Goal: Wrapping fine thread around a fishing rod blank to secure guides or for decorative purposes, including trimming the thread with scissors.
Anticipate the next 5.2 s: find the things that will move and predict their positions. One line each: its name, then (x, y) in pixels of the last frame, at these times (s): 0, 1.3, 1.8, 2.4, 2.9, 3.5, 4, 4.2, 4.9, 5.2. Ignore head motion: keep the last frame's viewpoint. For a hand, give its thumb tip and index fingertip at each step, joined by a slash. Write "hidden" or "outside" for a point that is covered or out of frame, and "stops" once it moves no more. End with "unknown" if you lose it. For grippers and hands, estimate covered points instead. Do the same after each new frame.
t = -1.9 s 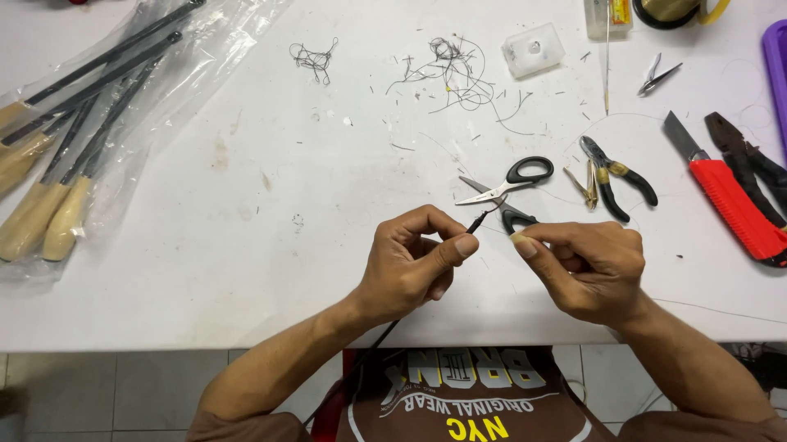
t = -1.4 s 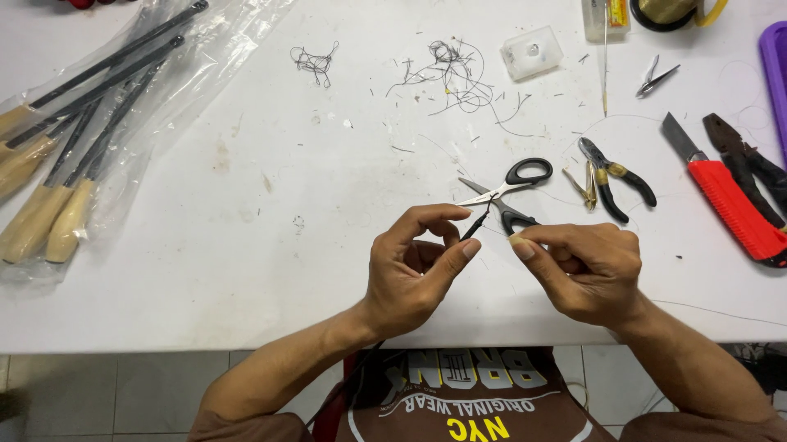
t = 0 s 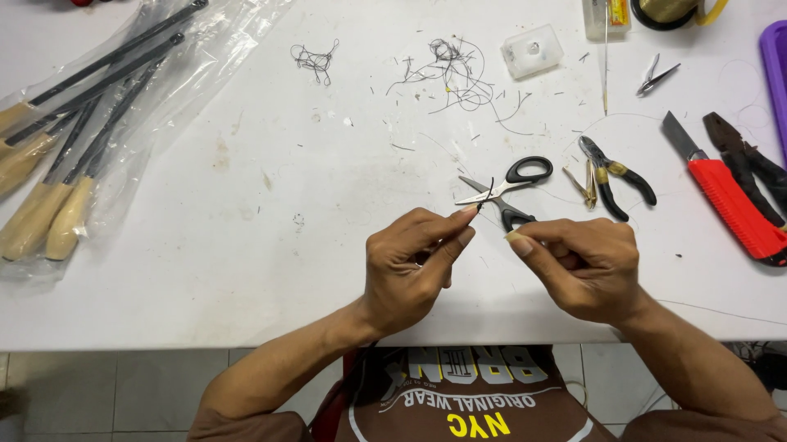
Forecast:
black fishing rod blank: (373, 346) (386, 328) (384, 330) (384, 329) (385, 328) (386, 327) (388, 328) (388, 328) (387, 328) (382, 333)
left hand: (466, 234)/(471, 212) (461, 236)/(472, 238) (464, 247)/(466, 238) (465, 240)/(473, 228) (456, 230)/(476, 241) (455, 227)/(473, 238) (459, 228)/(479, 239) (470, 243)/(473, 227) (469, 241)/(469, 232) (482, 241)/(482, 231)
right hand: (517, 239)/(516, 237) (515, 240)/(509, 234) (516, 240)/(513, 234) (517, 237)/(512, 232) (516, 238)/(511, 232) (517, 236)/(511, 232) (514, 238)/(510, 234) (516, 239)/(510, 233) (514, 240)/(509, 237) (506, 239)/(499, 233)

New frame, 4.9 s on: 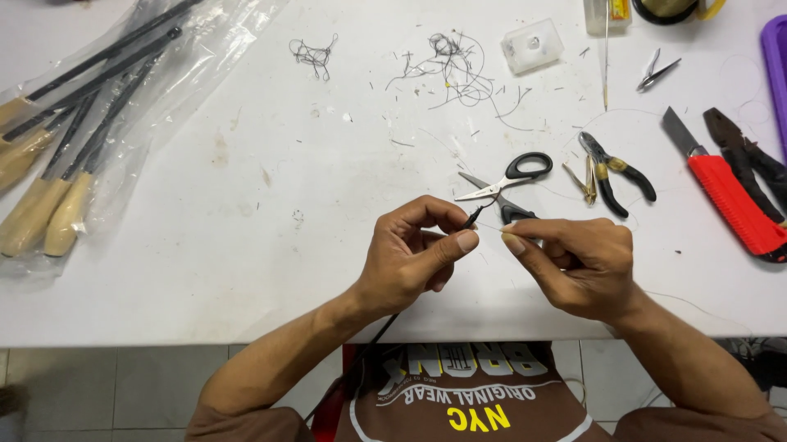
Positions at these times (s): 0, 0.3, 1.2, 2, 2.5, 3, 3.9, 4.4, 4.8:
fine wrapping thread: (492, 226) (493, 228) (498, 232) (554, 274) stops
thin applicator stick: (606, 64) (606, 64) (606, 64) (620, 28) (594, 61) (591, 65) (617, 71) (531, 241) (526, 239)
left hand: (470, 237)/(470, 228) (483, 237)/(483, 227) (483, 232)/(485, 228) (481, 223)/(480, 231) stops
right hand: (515, 236)/(510, 233) (507, 235)/(501, 230) (516, 240)/(506, 237) (622, 55)/(625, 65) (597, 58)/(601, 69) (591, 63)/(597, 71) (630, 73)/(631, 82) (561, 247)/(571, 245) (550, 242)/(562, 243)

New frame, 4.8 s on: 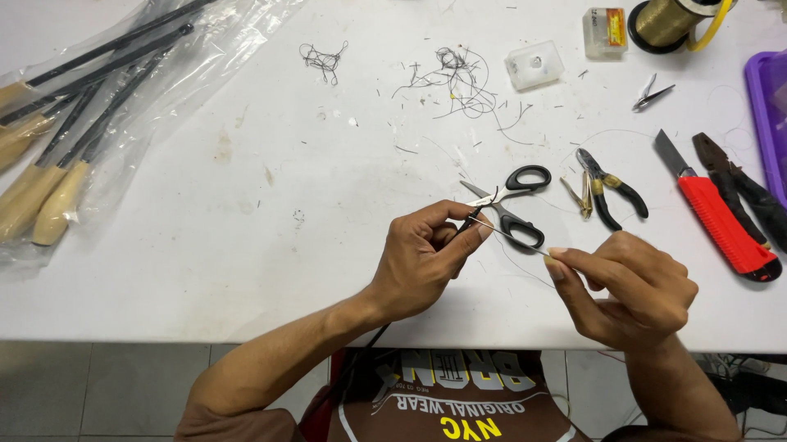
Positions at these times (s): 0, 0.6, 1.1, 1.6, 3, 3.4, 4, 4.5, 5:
thin applicator stick: (529, 246) (527, 246) (528, 246) (606, 111) (603, 111) (568, 246) (536, 247) (532, 248) (671, 84)
left hand: (485, 230)/(483, 231) (484, 230)/(482, 231) (483, 230)/(484, 231) (485, 229)/(483, 235) (487, 230)/(487, 223) (477, 233)/(475, 198) (480, 231)/(477, 191) (478, 232)/(475, 194) (479, 231)/(465, 222)
right hand: (551, 250)/(562, 251) (549, 250)/(562, 251) (551, 250)/(561, 251) (625, 115)/(632, 122) (623, 115)/(627, 123) (591, 256)/(604, 254) (557, 252)/(565, 253) (556, 255)/(568, 256) (681, 105)/(686, 118)

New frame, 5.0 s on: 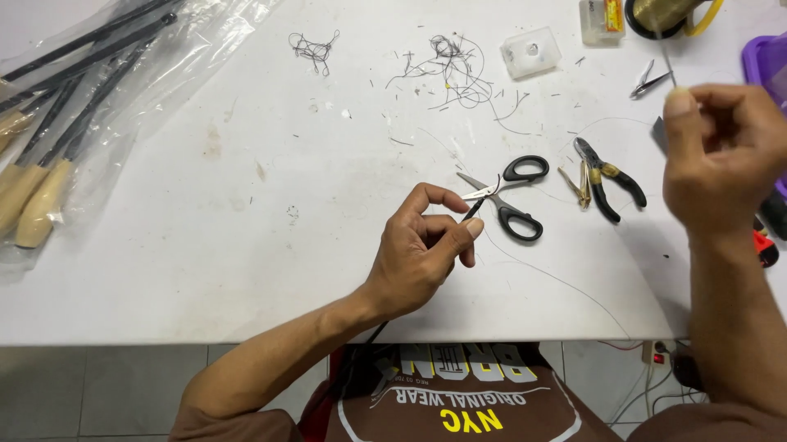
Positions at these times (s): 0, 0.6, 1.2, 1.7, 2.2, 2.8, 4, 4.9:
black fishing rod blank: (376, 331) (388, 322) (386, 318) (380, 327) (384, 327) (380, 334) (386, 326) (386, 325)
thin applicator stick: (670, 71) (604, 58) (608, 71) stops
gold nail clipper: (579, 187) (579, 187) (579, 187) (580, 162) (579, 153) (563, 180) (514, 228) (510, 229)
left hand: (476, 225)/(463, 216) (474, 224)/(462, 238) (475, 221)/(461, 235) (475, 225)/(457, 239) (476, 212)/(445, 241) (490, 227)/(474, 211) (490, 237)/(492, 231) (490, 237)/(491, 233)
right hand: (679, 93)/(684, 106) (595, 65)/(609, 67) (570, 185)/(586, 169) (576, 175)/(580, 175) (573, 172)/(583, 178) (554, 205)/(557, 201) (508, 260)/(546, 234) (506, 264)/(541, 241)

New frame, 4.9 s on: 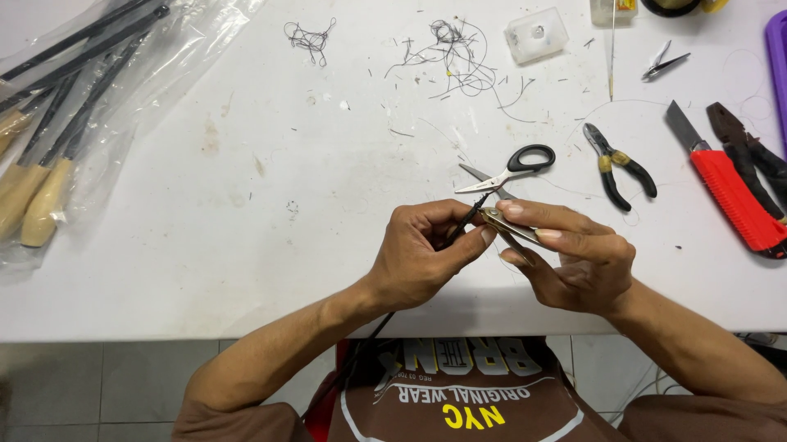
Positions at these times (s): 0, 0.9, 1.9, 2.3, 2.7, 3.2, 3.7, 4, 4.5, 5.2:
fine wrapping thread: (499, 254) (499, 254) (498, 243) (620, 204) (637, 217) (658, 233) stops
gold nail clipper: (509, 225) (524, 213) (582, 174) stops
left hand: (490, 231)/(492, 227) (489, 229)/(492, 238) (486, 224)/(484, 223) (477, 221)/(478, 224) (481, 222)/(480, 223) (488, 223)/(487, 189) (442, 186)/(480, 179) (430, 183)/(479, 180) (420, 179)/(463, 158) (415, 179)/(463, 168)
right hand: (506, 259)/(542, 236) (530, 250)/(564, 217) (509, 244)/(486, 241) (744, 187)/(732, 204) unknown

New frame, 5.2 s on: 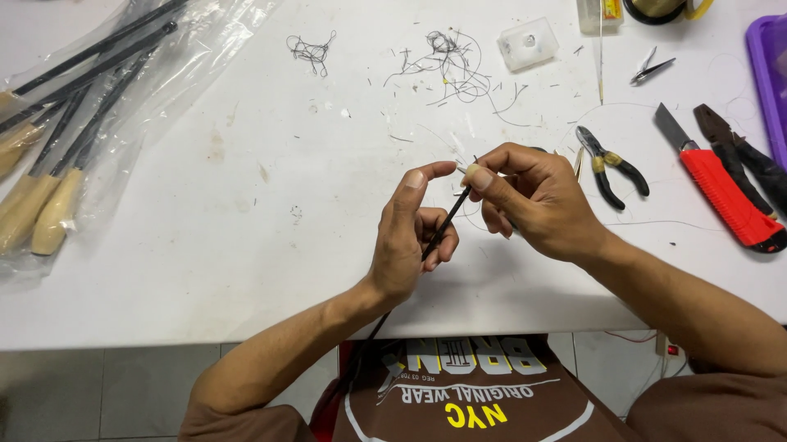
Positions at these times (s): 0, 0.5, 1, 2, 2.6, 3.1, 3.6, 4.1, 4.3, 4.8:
black fishing rod blank: (381, 322) (381, 322) (383, 321) (382, 321) (374, 335) (382, 322) (402, 282) (478, 190) (480, 187) (485, 206)
left hand: (412, 177)/(458, 168) (413, 176)/(459, 169) (413, 176)/(459, 169) (413, 176)/(459, 169) (445, 194)/(457, 183) (277, 392)/(290, 392) (277, 429)/(282, 433) (339, 346)/(338, 345) (376, 319)/(364, 324) (440, 269)/(409, 281)
right hand: (478, 172)/(468, 185) (464, 175)/(460, 193) (471, 188)/(458, 188) (501, 163)/(465, 171) (449, 222)/(446, 248) (448, 213)/(438, 242) (488, 169)/(472, 199) (631, 22)/(603, 56) outside/(642, 20) unknown

